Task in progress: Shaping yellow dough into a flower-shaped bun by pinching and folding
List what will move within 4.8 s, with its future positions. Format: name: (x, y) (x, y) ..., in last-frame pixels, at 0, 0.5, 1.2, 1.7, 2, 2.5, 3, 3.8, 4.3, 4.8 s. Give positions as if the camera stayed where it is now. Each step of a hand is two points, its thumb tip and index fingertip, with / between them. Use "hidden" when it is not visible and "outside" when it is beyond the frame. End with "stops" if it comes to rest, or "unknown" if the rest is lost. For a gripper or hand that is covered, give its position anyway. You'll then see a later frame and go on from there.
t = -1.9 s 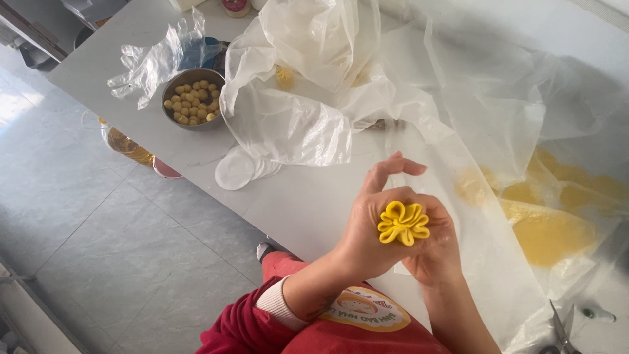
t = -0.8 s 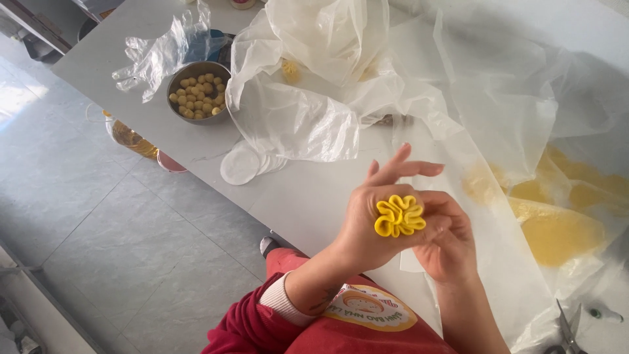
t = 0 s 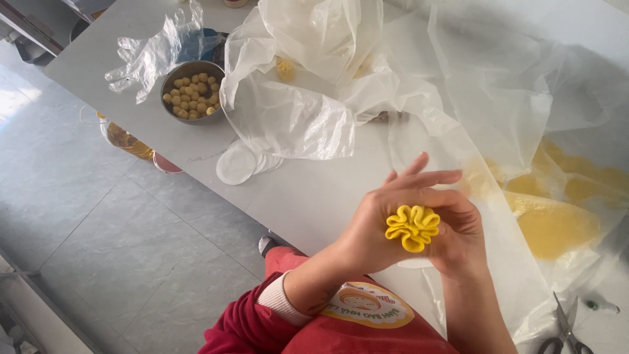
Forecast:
yellow flower-shaped dough bun: (413, 228) (397, 203) (394, 208) (393, 209) (395, 219) (394, 227) (395, 196) (398, 215) (394, 210) (396, 210)
left hand: (446, 232)/(457, 198) (429, 196)/(411, 185) (420, 191)/(407, 192) (405, 197)/(407, 190) (426, 239)/(404, 220) (424, 251)/(393, 233) (430, 211)/(418, 183) (428, 235)/(438, 210) (416, 225)/(430, 202) (423, 218)/(432, 200)
right hand: (437, 227)/(428, 198) (422, 222)/(426, 220) (405, 211)/(412, 215) (406, 207)/(410, 210) (419, 219)/(400, 205) (426, 201)/(420, 217) (384, 221)/(405, 180) (402, 229)/(407, 184) (400, 227)/(396, 179) (402, 229)/(399, 179)

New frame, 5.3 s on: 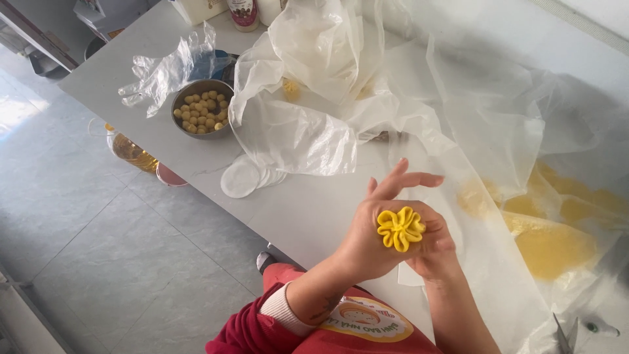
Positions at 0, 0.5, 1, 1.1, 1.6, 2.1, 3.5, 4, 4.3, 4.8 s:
yellow flower-shaped dough bun: (400, 228) (401, 227) (397, 224) (395, 221) (395, 219) (396, 221) (402, 226) (399, 217) stops
left hand: (443, 242)/(438, 232) (425, 217)/(411, 221) (412, 209)/(401, 218) (409, 205)/(398, 215) (407, 210)/(398, 215) (411, 218)/(401, 217) (423, 232)/(412, 221) (420, 208)/(403, 213) (409, 201)/(398, 212) (414, 200)/(398, 210)
right hand: (406, 223)/(405, 200) (420, 224)/(425, 224) (416, 220)/(420, 229) (416, 221)/(414, 227) (410, 218)/(409, 222) (407, 223)/(411, 227) (416, 227)/(417, 224) (408, 231)/(406, 231) (405, 231)/(403, 228) (407, 224)/(413, 218)

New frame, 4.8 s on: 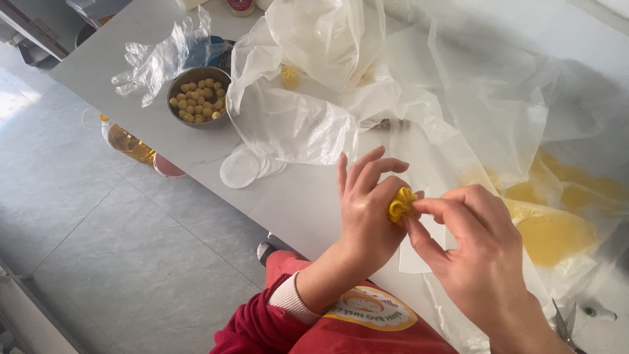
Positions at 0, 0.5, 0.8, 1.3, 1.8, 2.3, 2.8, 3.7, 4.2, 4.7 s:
yellow flower-shaped dough bun: (402, 205) (390, 199) (404, 205) (404, 222) (398, 224) (408, 222) (414, 232) (418, 233) (411, 228) (409, 222)
left hand: (418, 188)/(402, 199) (419, 202)/(403, 196) (446, 223)/(430, 210) (432, 229)/(440, 214) (414, 233)/(437, 215) (449, 247)/(447, 196) (443, 249)/(459, 207) (455, 265)/(462, 189) (448, 271)/(453, 213) (452, 246)/(446, 222)
right hand: (411, 213)/(418, 206) (430, 204)/(415, 194) (388, 236)/(400, 196) (404, 236)/(406, 196) (406, 238)/(406, 198) (420, 240)/(415, 201) (420, 234)/(414, 200) (437, 222)/(417, 198) (438, 209)/(408, 195) (444, 230)/(402, 209)

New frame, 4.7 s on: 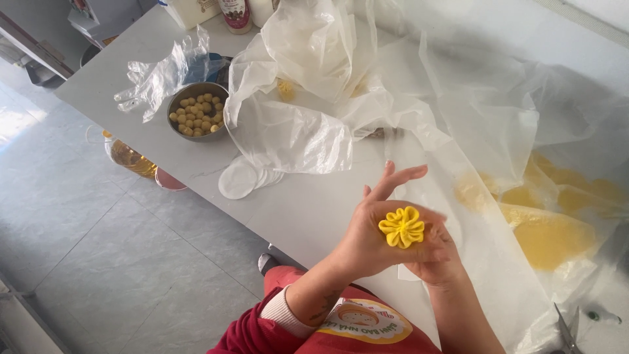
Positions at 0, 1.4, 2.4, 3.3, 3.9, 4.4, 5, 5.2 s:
yellow flower-shaped dough bun: (401, 227) (393, 231) (402, 231) (373, 230) (352, 234) stops
left hand: (442, 249)/(435, 225) (437, 238)/(437, 230) (430, 246)/(439, 227) (396, 254)/(376, 182) (362, 241)/(343, 212) (352, 229)/(338, 214) (339, 215)/(341, 216) (339, 216)/(336, 213)
right hand: (436, 234)/(396, 214) (425, 236)/(396, 206) (427, 246)/(406, 211) (359, 251)/(363, 217) (343, 243)/(349, 225) stops

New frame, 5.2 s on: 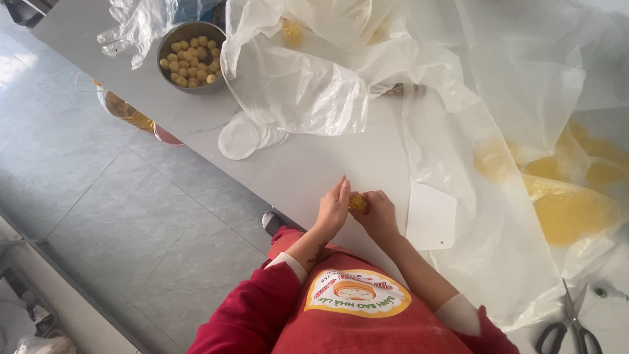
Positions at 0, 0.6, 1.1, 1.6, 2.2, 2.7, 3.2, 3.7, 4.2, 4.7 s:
left hand: (348, 181)/(345, 178) (348, 176)/(336, 171) (346, 174)/(326, 168) (343, 179)/(328, 174) (350, 177)/(333, 171) (349, 176)/(332, 171) (350, 181)/(336, 175) (339, 185)/(327, 182) (333, 181)/(325, 178) (338, 180)/(329, 175)
right hand: (349, 209)/(360, 193) (354, 218)/(362, 191) (353, 215)/(355, 195) (354, 216)/(355, 196) (359, 214)/(362, 198) (358, 213)/(359, 196) (357, 214)/(361, 199) (360, 226)/(360, 193) (354, 225)/(366, 191) (356, 214)/(358, 196)

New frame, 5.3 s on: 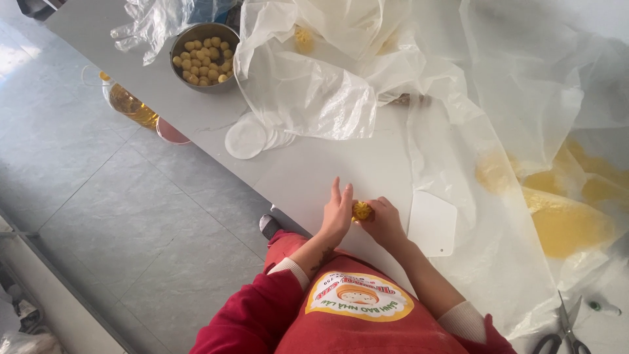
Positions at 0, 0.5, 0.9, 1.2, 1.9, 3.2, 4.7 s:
left hand: (349, 186)/(338, 179) (345, 187)/(333, 181) (342, 187)/(330, 177) (323, 187)/(321, 182) (344, 191)/(336, 180) (346, 196)/(338, 182) (346, 201)/(338, 183)
right hand: (359, 218)/(362, 204) (352, 225)/(357, 202) (349, 220)/(361, 202) (351, 220)/(351, 201) (354, 219)/(365, 203) (352, 225)/(361, 204) (344, 224)/(365, 214)

